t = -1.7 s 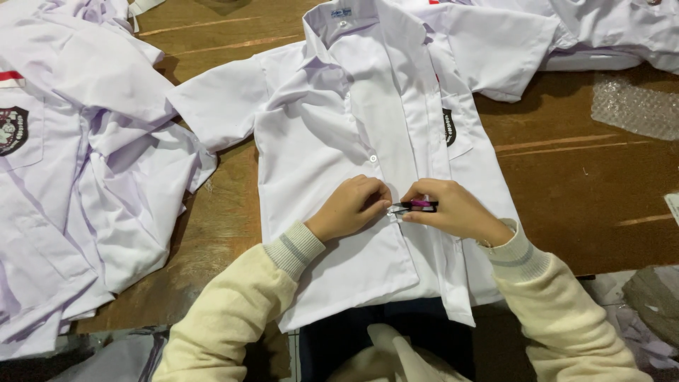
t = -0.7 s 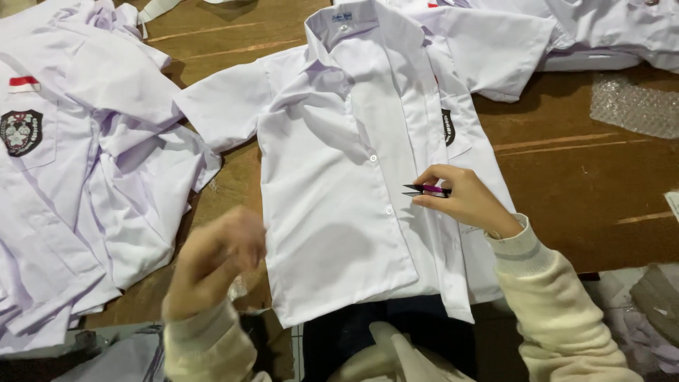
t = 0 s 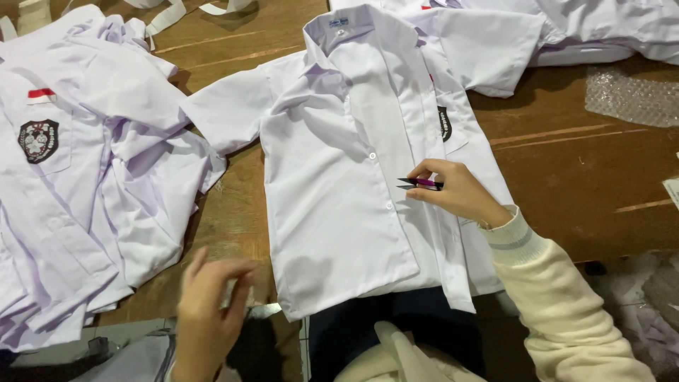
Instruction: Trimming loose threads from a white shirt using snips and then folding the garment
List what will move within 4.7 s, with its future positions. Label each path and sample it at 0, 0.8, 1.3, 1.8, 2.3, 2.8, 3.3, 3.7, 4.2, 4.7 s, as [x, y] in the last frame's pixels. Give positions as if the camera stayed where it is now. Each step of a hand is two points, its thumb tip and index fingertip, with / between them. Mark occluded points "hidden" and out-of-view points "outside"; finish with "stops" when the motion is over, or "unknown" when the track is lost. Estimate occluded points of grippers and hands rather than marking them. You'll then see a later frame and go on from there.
black and purple thread snips: [422, 184] [422, 183] [426, 174] [424, 180] [424, 176] [429, 172] [427, 174] [544, 131] [537, 147] [554, 156]
left hand: [248, 278]/[249, 265] [376, 225]/[379, 223] [406, 293]/[404, 265] [364, 268]/[366, 262] [328, 295]/[315, 278] [362, 310]/[351, 328] [332, 173]/[334, 166] [221, 113]/[205, 99] [204, 121]/[182, 131] [193, 107]/[189, 111]
right hand: [408, 194]/[409, 182] [409, 194]/[409, 176] [410, 182]/[417, 178] [410, 186]/[417, 188] [410, 182]/[425, 187] [413, 180]/[431, 181] [413, 183]/[423, 177] [528, 134]/[542, 128] [534, 140]/[561, 124] [372, 276]/[393, 283]

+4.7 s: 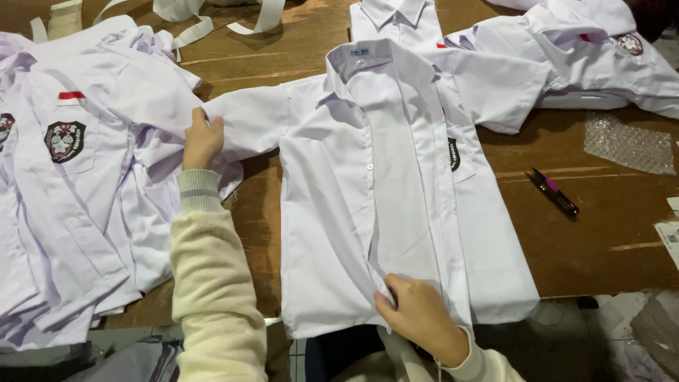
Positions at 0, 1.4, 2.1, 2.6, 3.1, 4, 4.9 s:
left hand: [213, 118]/[209, 121] [215, 122]/[203, 78] [328, 88]/[315, 94] [338, 84]/[332, 82] [333, 88]/[317, 70] [318, 117]/[309, 96] [302, 318]/[290, 325]
right hand: [376, 294]/[396, 302] [379, 347]/[358, 308] [418, 82]/[436, 58] [370, 114]/[366, 99] [408, 81]/[419, 54] [429, 121]/[434, 97] [315, 207]/[316, 186]

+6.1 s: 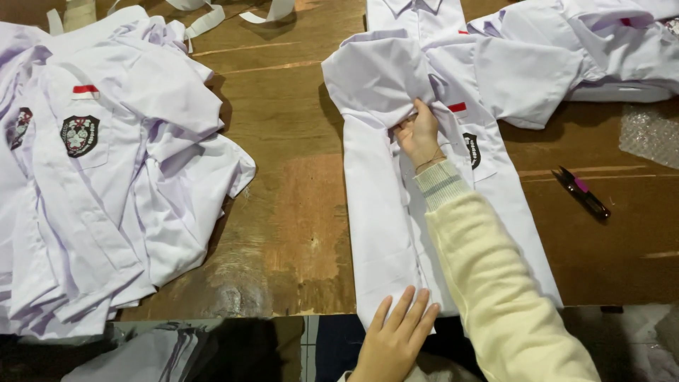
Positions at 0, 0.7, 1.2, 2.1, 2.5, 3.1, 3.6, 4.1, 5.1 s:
white short-sleeved shirt: [430, 186] [431, 185] [423, 182] [422, 181] [419, 179] [421, 178] [422, 178] [419, 175] [425, 182]
left hand: [425, 325]/[436, 305] [363, 145]/[347, 135] [334, 137]/[337, 141] [347, 339]/[348, 340] [260, 346]/[255, 358] [362, 270]/[347, 258] [354, 269]/[348, 275] [263, 350]/[249, 343] [421, 337]/[423, 313]

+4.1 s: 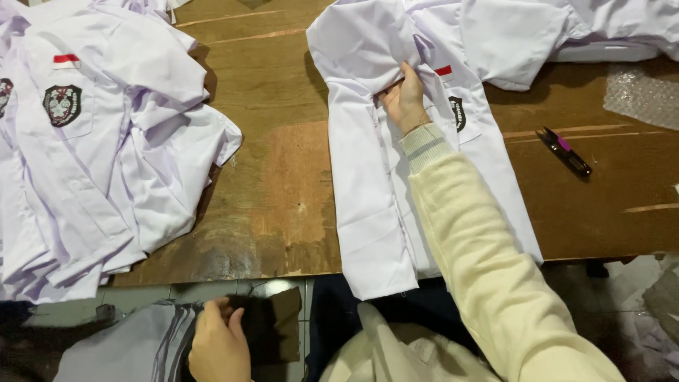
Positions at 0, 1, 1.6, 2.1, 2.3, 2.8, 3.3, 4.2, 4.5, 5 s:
left hand: [250, 313]/[236, 307] [399, 292]/[401, 269] [411, 309]/[412, 306] [397, 331]/[400, 329] [414, 331]/[416, 328] [422, 330]/[419, 323] [407, 327]/[401, 318] [365, 340]/[360, 327] [365, 348]/[363, 339] [297, 315]/[270, 293]
right hand: [399, 62]/[389, 58] [399, 62]/[390, 57] [400, 61]/[390, 57] [397, 59]/[388, 55] [385, 68]/[386, 67] [476, 166]/[478, 161] [387, 250]/[394, 246] [498, 193]/[509, 178] [550, 166]/[575, 144] [563, 167]/[566, 158]

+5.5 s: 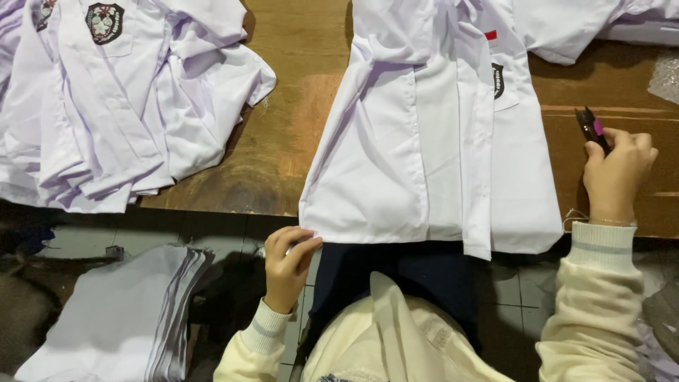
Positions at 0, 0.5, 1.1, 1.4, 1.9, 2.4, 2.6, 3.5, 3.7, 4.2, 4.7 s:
white short-sleeved shirt: [440, 115] [439, 115] [438, 113] [430, 108] [416, 105] [410, 110] stops
black and purple thread snips: [593, 131] [522, 173] [410, 150] [276, 59] [248, 137] [333, 217] [325, 228] [313, 232] stops
left hand: [313, 242]/[317, 239] [306, 252]/[305, 251] [311, 255]/[312, 253] [317, 255]/[320, 255] [301, 242]/[304, 244] [287, 220]/[287, 223] stops
right hand: [592, 143]/[607, 130] [509, 183]/[516, 179] [397, 164]/[411, 171] [255, 83]/[262, 87] [248, 154]/[257, 140] [331, 226]/[331, 209] [326, 237]/[325, 219] [312, 240]/[316, 226] stops

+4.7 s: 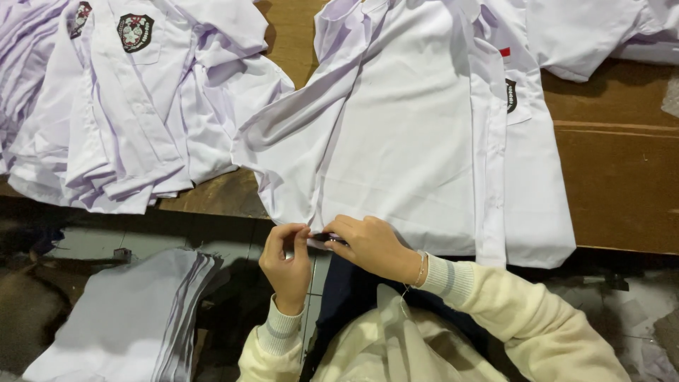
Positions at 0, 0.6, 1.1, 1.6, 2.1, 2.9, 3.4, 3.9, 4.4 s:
black and purple thread snips: [327, 238] [327, 238] [335, 233] [433, 191] [515, 177] [558, 163] [596, 167] [515, 229] [512, 219]
left hand: [304, 223]/[303, 227] [304, 223]/[303, 227] [294, 226]/[295, 231] [251, 258]/[257, 262] [286, 276]/[279, 283] [249, 166]/[243, 167] [417, 246]/[413, 228] [449, 241]/[452, 239] [504, 259]/[494, 239]
right hand: [325, 246]/[329, 235] [325, 246]/[328, 234] [331, 243]/[332, 227] [423, 197]/[422, 181] [503, 180]/[506, 166] [548, 166]/[555, 153] [583, 169]/[591, 161] [490, 236]/[505, 235] [487, 223]/[498, 225]

